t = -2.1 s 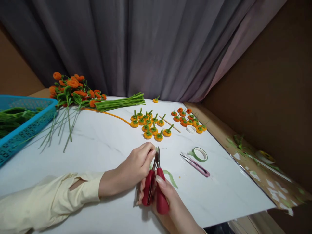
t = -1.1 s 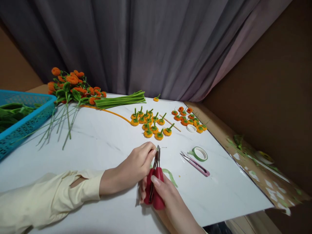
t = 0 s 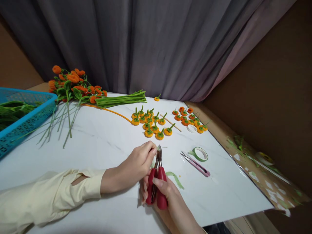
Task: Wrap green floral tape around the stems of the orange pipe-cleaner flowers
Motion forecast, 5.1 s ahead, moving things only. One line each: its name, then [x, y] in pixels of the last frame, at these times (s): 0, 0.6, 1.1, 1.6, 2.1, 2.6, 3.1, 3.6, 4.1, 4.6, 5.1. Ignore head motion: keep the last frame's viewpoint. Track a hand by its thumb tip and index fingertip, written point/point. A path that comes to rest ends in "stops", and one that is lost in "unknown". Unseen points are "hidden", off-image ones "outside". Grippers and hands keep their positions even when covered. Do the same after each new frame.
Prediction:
red-handled pliers: [157, 181] [157, 182] [157, 182] [156, 181] [159, 179] [166, 164] [169, 161] [170, 160] [169, 162] [172, 171] [258, 162]
strip of green floral tape: [173, 175] [173, 175] [173, 175] [173, 175] [175, 177] hidden hidden hidden hidden [162, 147] [169, 156]
left hand: [155, 149]/[155, 157] [155, 148]/[153, 157] [154, 148]/[154, 157] [155, 149]/[154, 157] [157, 149]/[159, 159] [165, 145]/[167, 150] [166, 146]/[165, 150] [166, 145]/[166, 149] [164, 143]/[167, 144] [160, 129]/[162, 136] [156, 154]/[156, 162]
right hand: [151, 176]/[147, 178] [152, 175]/[148, 179] [152, 173]/[148, 179] [151, 173]/[147, 183] [150, 179]/[151, 181] [154, 164]/[156, 165] [155, 157]/[162, 165] [158, 160]/[164, 169] [158, 160]/[161, 166] [160, 169]/[161, 173] [249, 158]/[256, 167]

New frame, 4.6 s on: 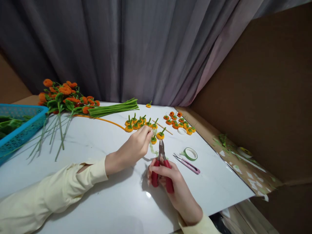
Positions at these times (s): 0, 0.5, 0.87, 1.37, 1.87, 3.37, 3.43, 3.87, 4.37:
red-handled pliers: [162, 167] [237, 155] [238, 157] stops
strip of green floral tape: [153, 148] [162, 157] [160, 155] [148, 159] [142, 152] hidden hidden [167, 125] [176, 127]
orange pipe-cleaner flower: hidden hidden hidden hidden hidden [131, 148] [129, 148] [135, 143] [136, 142]
orange pipe-cleaner flower: [160, 135] [160, 135] [160, 135] [160, 135] [160, 135] [160, 135] [160, 135] [160, 135] [168, 133]
left hand: [151, 132]/[153, 139] [149, 156]/[149, 163] [145, 165]/[148, 170] [141, 162]/[144, 167] [141, 156]/[143, 161] [133, 138]/[135, 144] [134, 136]/[136, 143] [143, 131]/[140, 142] [142, 135]/[144, 132]
right hand: [152, 168]/[153, 171] [230, 153]/[237, 160] [203, 147]/[200, 139] [143, 172]/[145, 165] [143, 156]/[143, 163] unknown

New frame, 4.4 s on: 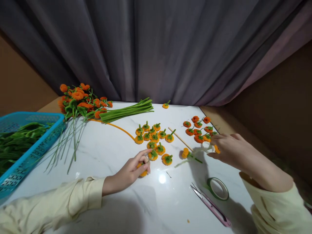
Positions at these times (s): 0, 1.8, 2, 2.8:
strip of green floral tape: [199, 150] [202, 159] [202, 159] hidden
orange pipe-cleaner flower: [142, 170] hidden [146, 189] [155, 162]
orange pipe-cleaner flower: [185, 153] [192, 153] stops
left hand: [149, 163]/[153, 153] [153, 177]/[180, 162] [161, 183]/[174, 167] [162, 177]/[164, 167]
right hand: [205, 146]/[215, 152] [169, 177]/[167, 189] [172, 186]/[171, 192] [170, 172]/[178, 185]

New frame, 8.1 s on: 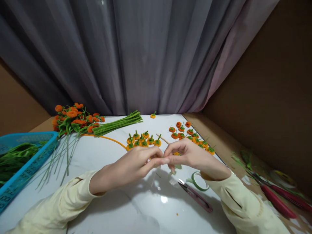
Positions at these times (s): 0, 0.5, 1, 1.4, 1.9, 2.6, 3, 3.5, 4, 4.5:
strip of green floral tape: [173, 169] [175, 178] [178, 181] [173, 163] [176, 169] [153, 161] [158, 167] [165, 166] [179, 162] [166, 153]
left hand: [165, 160]/[163, 165] [167, 160]/[164, 170] [158, 155]/[156, 164] [153, 146]/[150, 154] [150, 143]/[147, 151] [142, 133]/[140, 142] [158, 158]/[154, 165] [155, 148]/[148, 158] [144, 136]/[139, 145] [141, 130]/[137, 139]
right hand: [161, 162]/[165, 166] [163, 167]/[170, 170] [164, 166]/[171, 162] [164, 163]/[165, 151] [169, 161]/[172, 152] [174, 170]/[173, 166] [162, 169]/[155, 143] [163, 174]/[151, 153] [171, 167]/[176, 169] [183, 181]/[192, 179]

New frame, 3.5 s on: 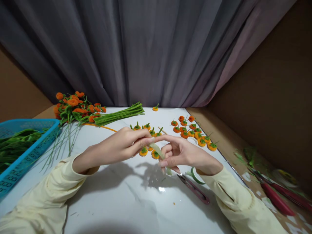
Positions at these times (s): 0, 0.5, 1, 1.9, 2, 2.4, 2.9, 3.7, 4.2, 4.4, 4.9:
strip of green floral tape: [162, 158] [177, 155] [165, 145] [151, 183] [147, 183] [146, 176] [142, 183] [138, 179] [135, 178] [134, 179] [135, 181]
orange pipe-cleaner flower: [130, 138] [130, 138] [130, 138] [130, 138] [130, 138] [131, 137] [129, 148] [134, 154] stops
left hand: [152, 139]/[144, 149] [141, 126]/[135, 135] [139, 119]/[134, 129] [141, 159]/[140, 161] [136, 146]/[136, 150] [130, 141]/[131, 134] [132, 151]/[132, 143] [132, 158]/[139, 150] [133, 159]/[139, 147] [134, 159]/[139, 148] [133, 159]/[139, 150]
right hand: [159, 166]/[148, 145] [168, 159]/[174, 162] [180, 174]/[189, 173] [136, 170]/[145, 174] [136, 168]/[143, 175] [140, 161]/[136, 165] [141, 160]/[135, 161] [140, 152]/[139, 156] [141, 151]/[142, 146] [140, 152]/[143, 146] [138, 151]/[144, 147]

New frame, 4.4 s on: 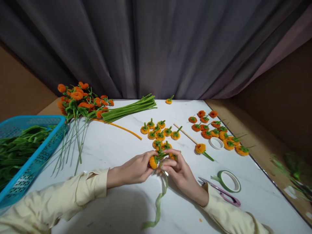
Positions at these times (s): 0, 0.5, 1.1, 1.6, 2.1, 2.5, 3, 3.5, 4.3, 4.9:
strip of green floral tape: [159, 201] [157, 201] [153, 201] [152, 200] [152, 201] stops
orange pipe-cleaner flower: [154, 162] [154, 164] [153, 164] [153, 164] [154, 166] [154, 169] [155, 170] [156, 172] [155, 173] [155, 170]
left hand: [151, 167]/[158, 154] [150, 167]/[158, 157] [153, 167]/[158, 158] [153, 166]/[157, 156] [154, 169]/[158, 160] [154, 170]/[159, 165] [155, 171]/[159, 165] [159, 176]/[159, 168] [156, 175]/[158, 171] [161, 173]/[156, 170]
right hand: [163, 164]/[163, 153] [160, 161]/[164, 155] [160, 162]/[157, 160] [160, 162]/[166, 159] [159, 162]/[165, 157] [159, 165]/[161, 164] [159, 165]/[161, 167] [160, 165]/[162, 169] [160, 167]/[161, 163] [163, 169]/[161, 170]

